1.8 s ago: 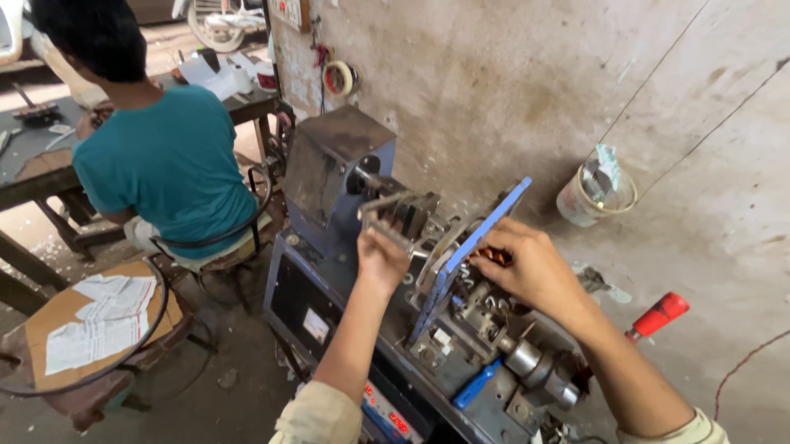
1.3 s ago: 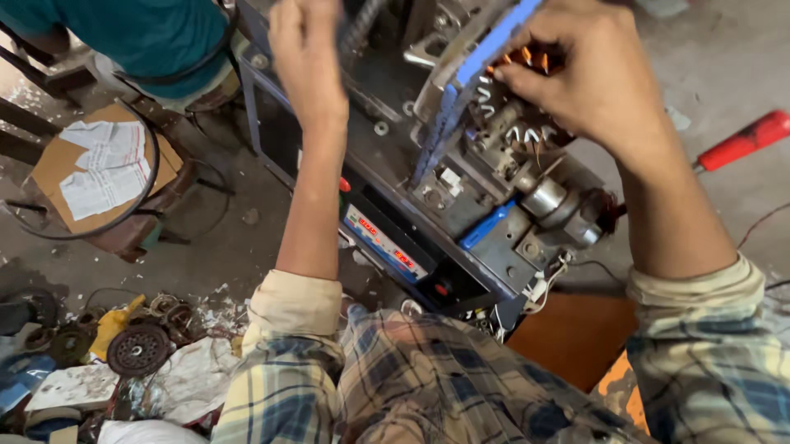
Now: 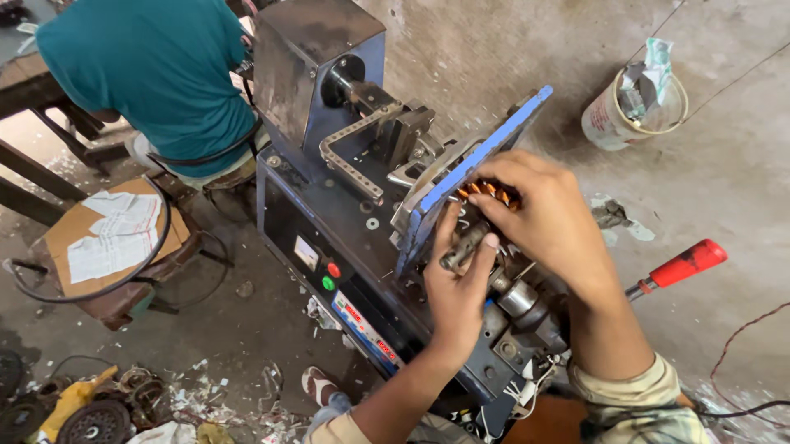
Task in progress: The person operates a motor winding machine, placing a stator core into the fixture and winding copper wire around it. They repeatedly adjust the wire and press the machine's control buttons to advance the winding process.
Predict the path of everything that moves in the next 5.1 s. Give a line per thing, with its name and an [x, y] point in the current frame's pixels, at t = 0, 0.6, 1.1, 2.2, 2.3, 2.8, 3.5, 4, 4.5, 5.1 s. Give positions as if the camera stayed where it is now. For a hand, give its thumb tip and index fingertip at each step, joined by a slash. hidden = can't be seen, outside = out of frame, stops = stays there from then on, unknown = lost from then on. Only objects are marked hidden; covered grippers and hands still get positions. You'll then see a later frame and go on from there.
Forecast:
stator core with copper windings and shaft: [488, 216] [495, 229] [501, 230] [503, 202] [500, 203] [499, 199] [494, 204] stops
left hand: [493, 243]/[459, 203] [490, 254]/[472, 210] [477, 261]/[451, 208] [454, 207]/[475, 178] [456, 210]/[483, 184] [339, 294]/[321, 281] [332, 293]/[308, 269] [347, 326]/[306, 284] [365, 337]/[310, 283] [358, 337]/[311, 279]
right hand: [477, 203]/[475, 171] [500, 227]/[520, 180] [504, 216]/[504, 197] [481, 184]/[484, 162] [482, 186]/[484, 162] [476, 181]/[485, 160] [477, 185]/[478, 166] [476, 182]/[484, 166] [482, 185]/[490, 169] [479, 185]/[489, 171]

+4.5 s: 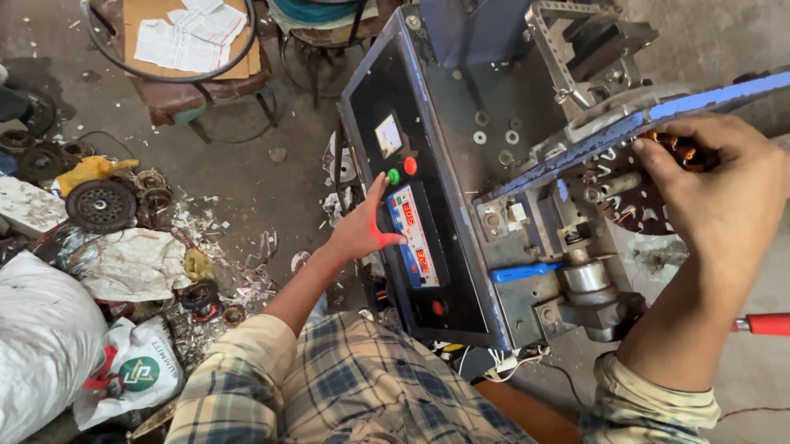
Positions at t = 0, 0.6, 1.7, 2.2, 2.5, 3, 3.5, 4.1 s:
stator core with copper windings and shaft: [650, 179] [648, 178] [639, 177] [642, 178] [641, 179] [638, 179] [631, 179] [632, 174]
left hand: [405, 243]/[379, 170] [399, 241]/[383, 167] [604, 155]/[615, 143] [615, 159]/[626, 143] [607, 156]/[620, 144] [602, 164]/[613, 148] [601, 158]/[615, 149] [566, 177]/[612, 162]
right hand: [648, 148]/[668, 135] [643, 147]/[664, 137] [647, 144]/[666, 120] [647, 143]/[664, 116] [647, 146]/[664, 114] [646, 147]/[661, 120] [645, 143]/[659, 117] [633, 142]/[642, 114]

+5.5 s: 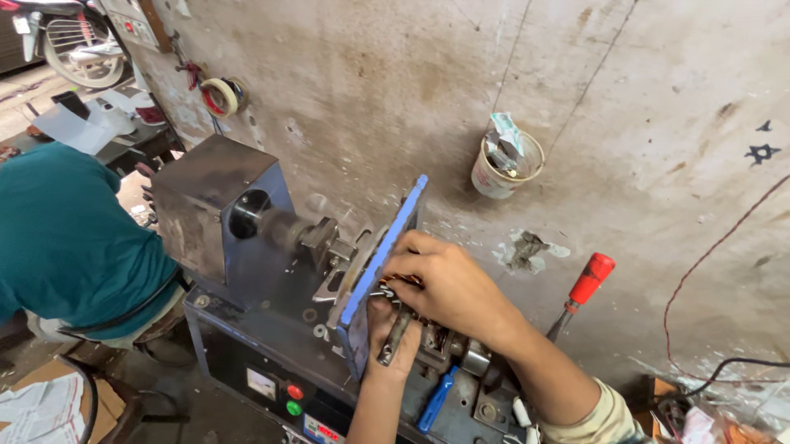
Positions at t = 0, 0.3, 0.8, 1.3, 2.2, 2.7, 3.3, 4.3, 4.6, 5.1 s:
stator core with copper windings and shaft: [407, 298] [406, 301] [410, 288] [415, 284] [421, 282] [422, 280] [421, 280] [421, 284] stops
left hand: [394, 307]/[399, 267] [387, 294]/[398, 265] [384, 292]/[395, 259] [396, 276]/[403, 254] [402, 279]/[405, 255] [401, 277]/[408, 255] [392, 280]/[403, 253] [398, 279]/[407, 254] [396, 289]/[403, 258] [396, 285]/[405, 260]
right hand: [395, 286]/[379, 274] [396, 287]/[383, 277] [397, 283]/[382, 265] stops

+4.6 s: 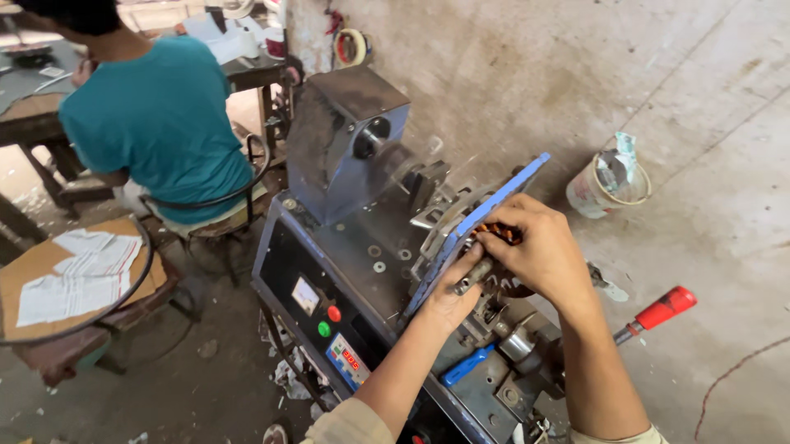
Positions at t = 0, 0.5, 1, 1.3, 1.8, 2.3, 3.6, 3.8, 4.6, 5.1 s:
stator core with copper windings and shaft: [496, 252] [498, 254] [485, 250] [476, 253] [470, 254] [473, 252] [474, 253] [473, 256] [479, 260] [497, 253]
perforated metal winding arm with counterweight: [399, 166] [399, 166] [399, 166] [399, 166] [399, 166] [399, 166] [393, 159] [402, 165] [431, 147] [431, 147]
left hand: [474, 249]/[485, 228] [473, 247]/[485, 233] [399, 368]/[426, 360] [288, 281]/[295, 274] [332, 169]/[344, 140] [357, 159]/[372, 129] [357, 158]/[376, 133] [395, 161]/[400, 131] [437, 331]/[432, 303] [505, 285]/[473, 247]
right hand: [484, 237]/[483, 215] [484, 237]/[480, 214] [472, 237]/[468, 211] [467, 241]/[460, 220] [464, 241]/[450, 213] [464, 240]/[453, 215] [466, 243]/[458, 221] [466, 245]/[455, 221] [469, 249]/[460, 221] [484, 239]/[479, 216]

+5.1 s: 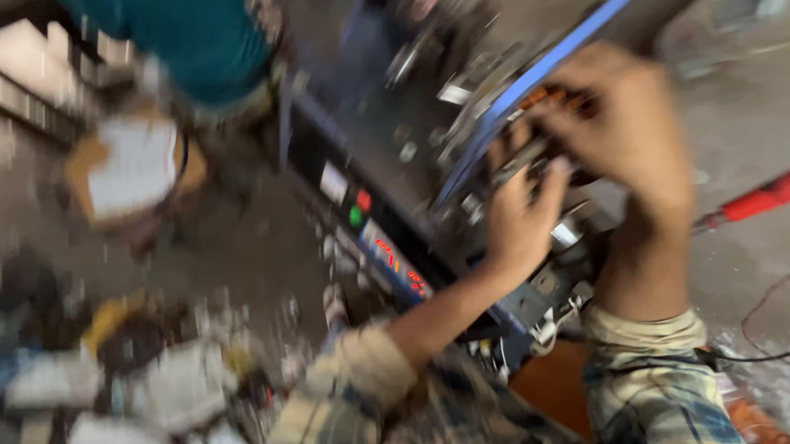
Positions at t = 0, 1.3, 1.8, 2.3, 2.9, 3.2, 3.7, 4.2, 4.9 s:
stator core with copper windings and shaft: [555, 126] [602, 150] [591, 128] [582, 129] [580, 117] [581, 120] [579, 116] [564, 125] [572, 126]
left hand: [560, 166]/[524, 119] [578, 168]/[571, 107] [507, 154]/[551, 111] [515, 125]/[536, 101] [518, 127]/[540, 99] [442, 252]/[444, 241] [378, 270]/[369, 235] [482, 218]/[499, 195] [505, 158]/[547, 108]
right hand: [539, 108]/[537, 77] [630, 137]/[640, 126] [588, 102]/[590, 88] [568, 94]/[574, 73] [561, 89]/[572, 69] [558, 94]/[574, 89] [553, 88]/[568, 79] [545, 95]/[553, 66] [547, 94]/[552, 69]

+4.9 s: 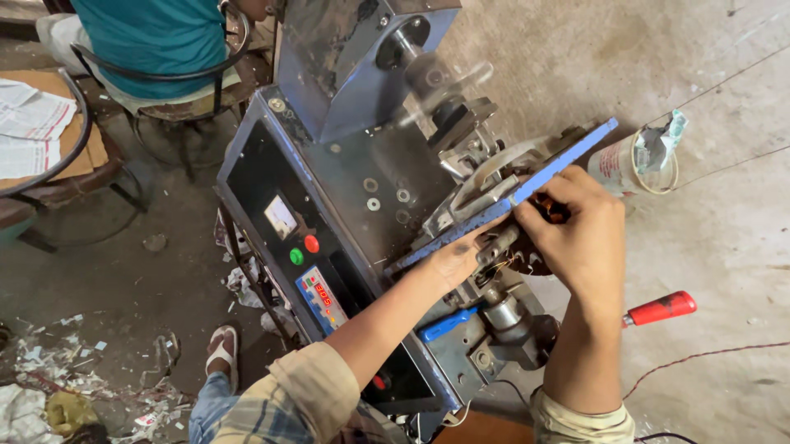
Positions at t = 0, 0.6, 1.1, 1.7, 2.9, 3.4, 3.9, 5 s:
stator core with copper windings and shaft: [528, 228] [524, 226] [523, 225] [520, 228] [505, 229] [497, 229] stops
left hand: [464, 241]/[501, 202] [460, 239]/[495, 194] [466, 230]/[491, 195] [475, 229]/[499, 197] [479, 211]/[496, 197] [469, 215]/[486, 189] [473, 212]/[483, 192] [465, 216]/[485, 197]
right hand: [520, 200]/[527, 180] [516, 205]/[517, 177] [515, 201]/[516, 173] [515, 203]/[515, 175] [507, 210]/[515, 183] [506, 216]/[507, 193] stops

